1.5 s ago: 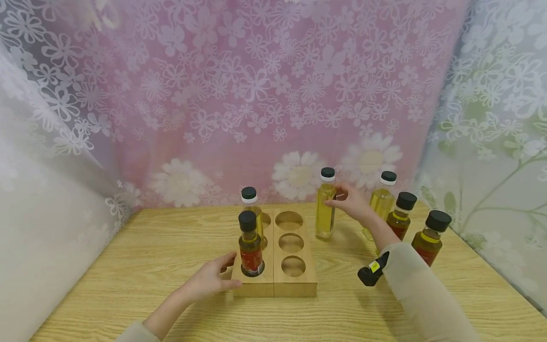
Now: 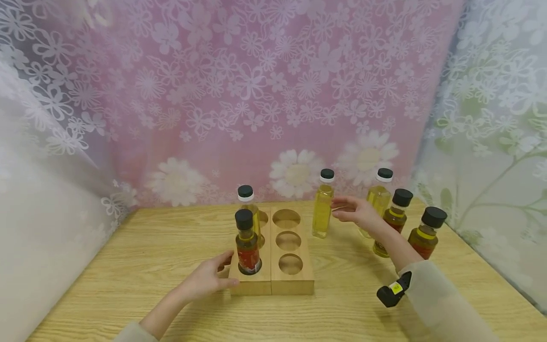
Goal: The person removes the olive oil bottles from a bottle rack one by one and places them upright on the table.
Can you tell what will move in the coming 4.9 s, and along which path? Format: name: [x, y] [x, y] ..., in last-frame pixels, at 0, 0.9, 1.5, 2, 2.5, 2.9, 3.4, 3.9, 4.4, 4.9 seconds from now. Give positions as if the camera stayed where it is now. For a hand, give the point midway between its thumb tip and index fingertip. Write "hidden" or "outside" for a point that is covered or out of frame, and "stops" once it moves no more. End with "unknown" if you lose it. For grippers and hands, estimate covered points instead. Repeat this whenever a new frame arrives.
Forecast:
tall clear bottle of yellow oil: [252, 216] [252, 216] [252, 216] [252, 216] [252, 215] [254, 214] [254, 210] [259, 203] [275, 199] [297, 199]
right hand: [337, 205] [293, 209] [268, 212] [259, 216] [258, 216] [261, 213] [262, 208] [268, 198] [283, 190] [303, 192]

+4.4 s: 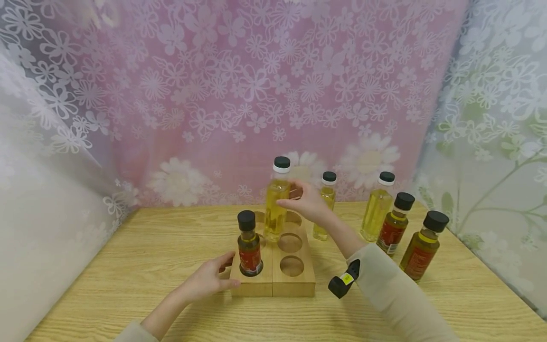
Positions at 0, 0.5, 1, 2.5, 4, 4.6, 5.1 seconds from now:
tall clear bottle of yellow oil: [277, 200] [299, 202] [323, 208] [331, 224] stops
right hand: [285, 192] [305, 194] [331, 201] [338, 217] [333, 231] [291, 232] [266, 238]

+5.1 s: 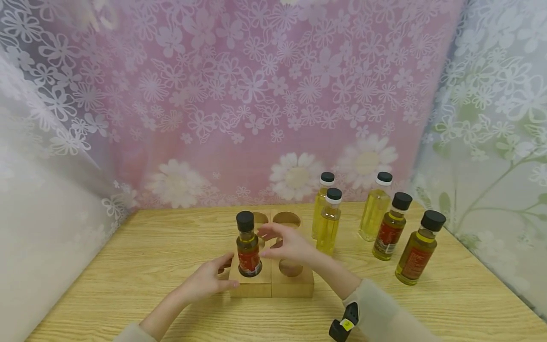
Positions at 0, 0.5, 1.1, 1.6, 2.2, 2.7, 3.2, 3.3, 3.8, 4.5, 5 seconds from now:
dark olive oil bottle with red label: [248, 247] [248, 247] [248, 247] [254, 238] [270, 224] [297, 219] [324, 223] [327, 224] [339, 242] [342, 251] [342, 251]
right hand: [263, 239] [251, 244] [251, 246] [259, 231] [274, 219] [302, 213] [327, 216] [331, 218] [344, 237] [347, 245] [348, 246]

